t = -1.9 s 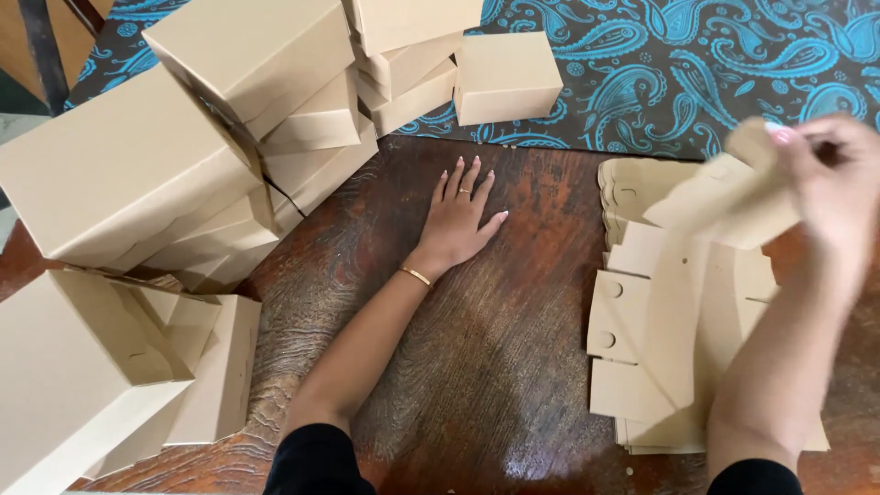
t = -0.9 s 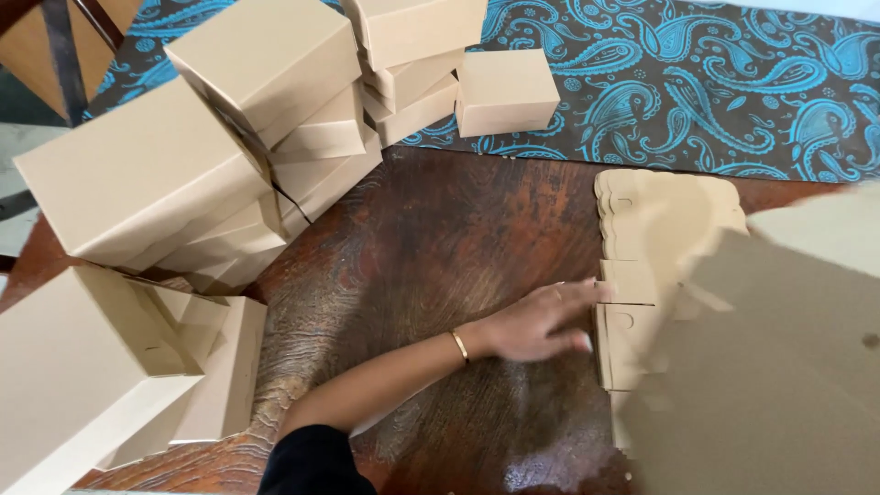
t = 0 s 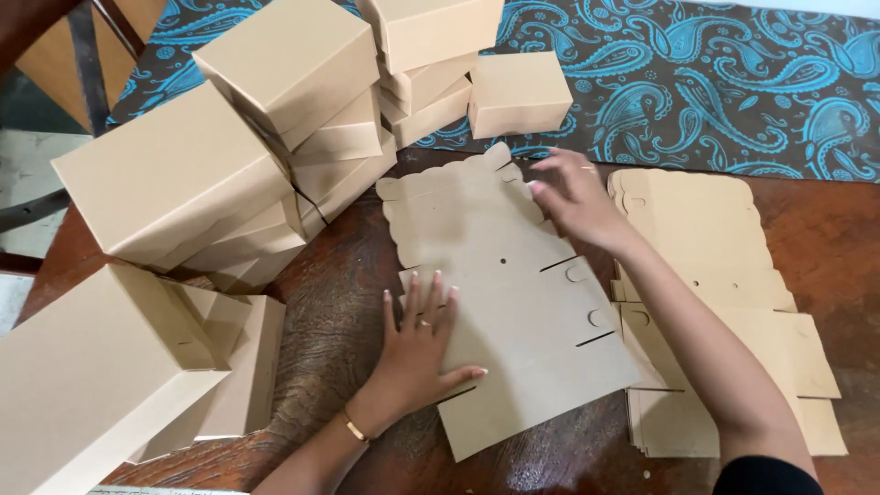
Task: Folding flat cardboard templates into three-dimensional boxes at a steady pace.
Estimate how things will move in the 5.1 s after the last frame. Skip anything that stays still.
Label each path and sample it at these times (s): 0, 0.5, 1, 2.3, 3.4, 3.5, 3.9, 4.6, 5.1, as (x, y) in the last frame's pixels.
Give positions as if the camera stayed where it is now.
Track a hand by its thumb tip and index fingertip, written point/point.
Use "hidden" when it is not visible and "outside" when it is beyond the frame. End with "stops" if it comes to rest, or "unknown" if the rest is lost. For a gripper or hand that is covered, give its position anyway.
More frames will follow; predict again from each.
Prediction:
flat cardboard box template: (506, 296) (520, 299) (523, 304) (522, 304) (524, 305) (524, 301) (518, 283) (507, 283) (486, 259)
left hand: (485, 369)/(455, 291) (471, 364)/(472, 306) (488, 414)/(494, 316) (520, 421)/(536, 422) (568, 439)/(581, 440) (565, 423)/(583, 425) (524, 345)/(550, 332) (529, 340)/(525, 334) (500, 264)/(490, 239)
right hand: (533, 186)/(536, 166) (547, 176)/(549, 156) (584, 186)/(555, 172) (540, 228)/(543, 192) (538, 230)/(539, 195) (539, 229)/(540, 194) (538, 229)/(539, 195) (534, 235)/(531, 201) (527, 243)/(520, 213)

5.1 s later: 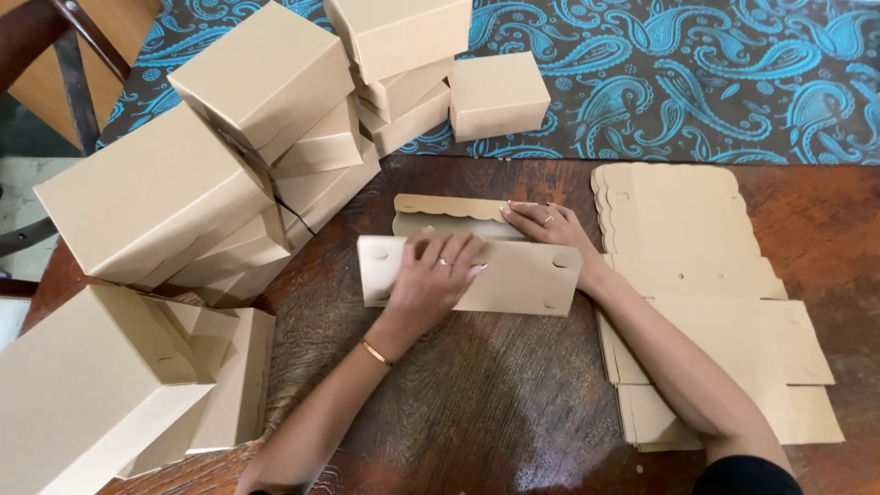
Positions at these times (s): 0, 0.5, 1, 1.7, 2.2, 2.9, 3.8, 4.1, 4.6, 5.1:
flat cardboard box template: (474, 264) (476, 256) (482, 244) (486, 249) (493, 267) (499, 306) (501, 317) stops
left hand: (486, 269)/(475, 245) (458, 261)/(440, 209) (440, 258)/(374, 186) (429, 248)/(398, 210) (365, 236)/(411, 253) (443, 238)/(407, 195) (467, 254)/(453, 196) (475, 255)/(449, 204) (474, 257)/(446, 201) (475, 247)/(452, 184)
right hand: (515, 246)/(507, 217) (523, 244)/(509, 213) (528, 237)/(516, 201) (535, 232)/(526, 197) (557, 195)/(559, 186) (547, 201)/(561, 170) (526, 227)/(517, 198) (527, 229)/(550, 195) (549, 217)/(553, 177) (513, 242)/(509, 206)

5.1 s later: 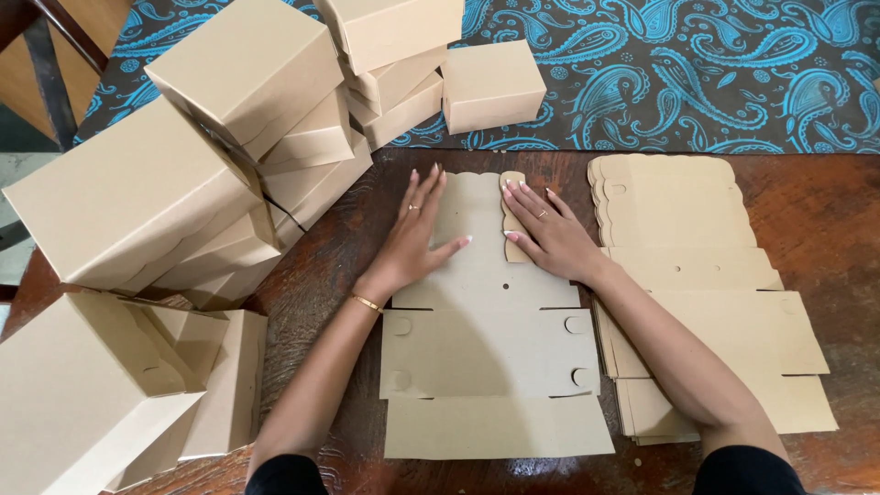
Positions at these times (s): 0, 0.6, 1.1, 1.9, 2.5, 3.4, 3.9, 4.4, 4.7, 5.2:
left hand: (468, 240)/(444, 176) (455, 234)/(458, 198) stops

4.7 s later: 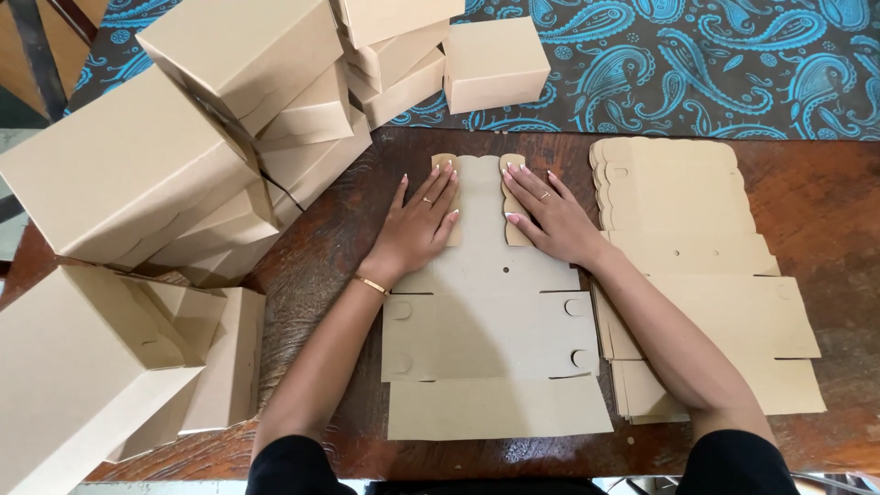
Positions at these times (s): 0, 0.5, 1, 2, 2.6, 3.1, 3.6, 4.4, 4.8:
flat cardboard box template: (491, 296) (490, 297) (490, 289) (493, 233) (491, 240) (492, 241) (492, 240) (492, 241) (491, 256)
left hand: (456, 215)/(457, 179) (456, 216)/(457, 181) (472, 247)/(447, 172) (430, 209)/(426, 177) (430, 216)/(422, 177) (430, 215)/(423, 179) (430, 216)/(423, 180) (430, 217)/(421, 174) (451, 222)/(430, 164)
right hand: (508, 217)/(504, 181) (508, 219)/(504, 181) (524, 205)/(536, 186) (533, 197)/(553, 168) (529, 209)/(543, 189) (530, 210)/(544, 190) (529, 209)/(542, 188) (530, 211)/(543, 187) (452, 203)/(453, 154)

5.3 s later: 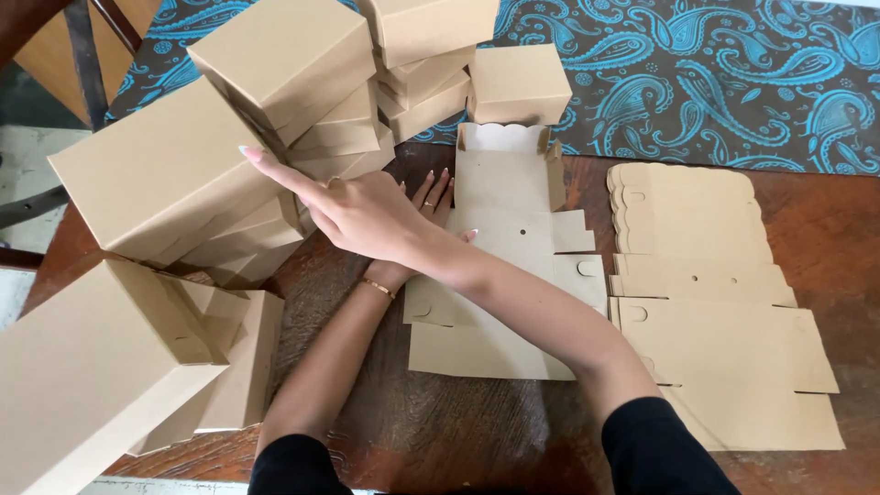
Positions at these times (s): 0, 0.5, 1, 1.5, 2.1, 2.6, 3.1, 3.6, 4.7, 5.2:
left hand: (471, 240)/(454, 185) (474, 232)/(455, 182) (468, 234)/(455, 192) (467, 231)/(463, 198) (459, 241)/(452, 216) (468, 238)/(453, 206) (476, 231)/(455, 182) stops
right hand: (308, 197)/(252, 159) (336, 244)/(302, 240) (332, 204)/(306, 156) (358, 135)/(341, 84) (369, 198)/(336, 164) (382, 149)/(364, 99) (450, 74)/outside (446, 100)/(420, 57) (486, 116)/(479, 67) (506, 133)/(506, 85)

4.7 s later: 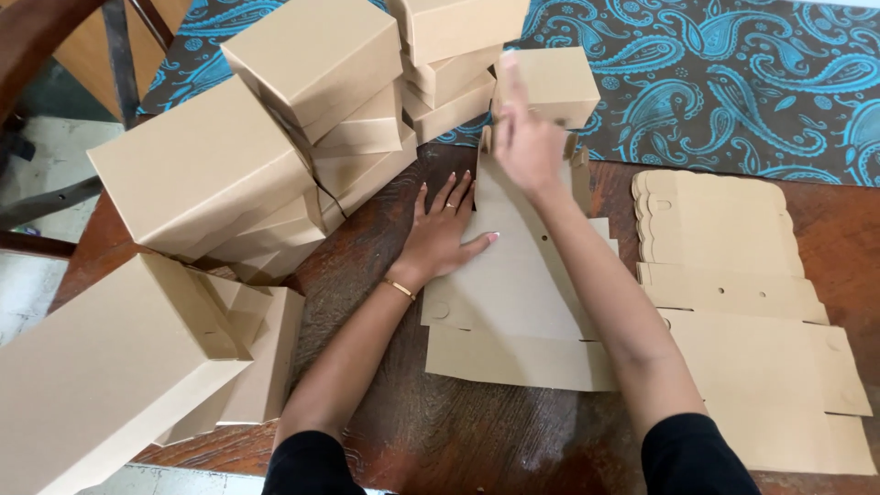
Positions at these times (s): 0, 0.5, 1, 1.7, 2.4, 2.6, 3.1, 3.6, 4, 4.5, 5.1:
left hand: (496, 236)/(474, 184) (496, 236)/(477, 185) (495, 236)/(477, 185) (495, 238)/(476, 187) (463, 233)/(464, 181) (489, 241)/(485, 189) (494, 247)/(496, 202) stops
right hand: (509, 121)/(505, 71) (529, 138)/(530, 89) (229, 467)/(152, 421) (399, 424)/(366, 355) (603, 236)/(605, 196) (569, 237)/(573, 193) (556, 240)/(552, 204) (567, 241)/(568, 207) (606, 245)/(603, 261) (625, 241)/(601, 220) (561, 279)/(566, 205)

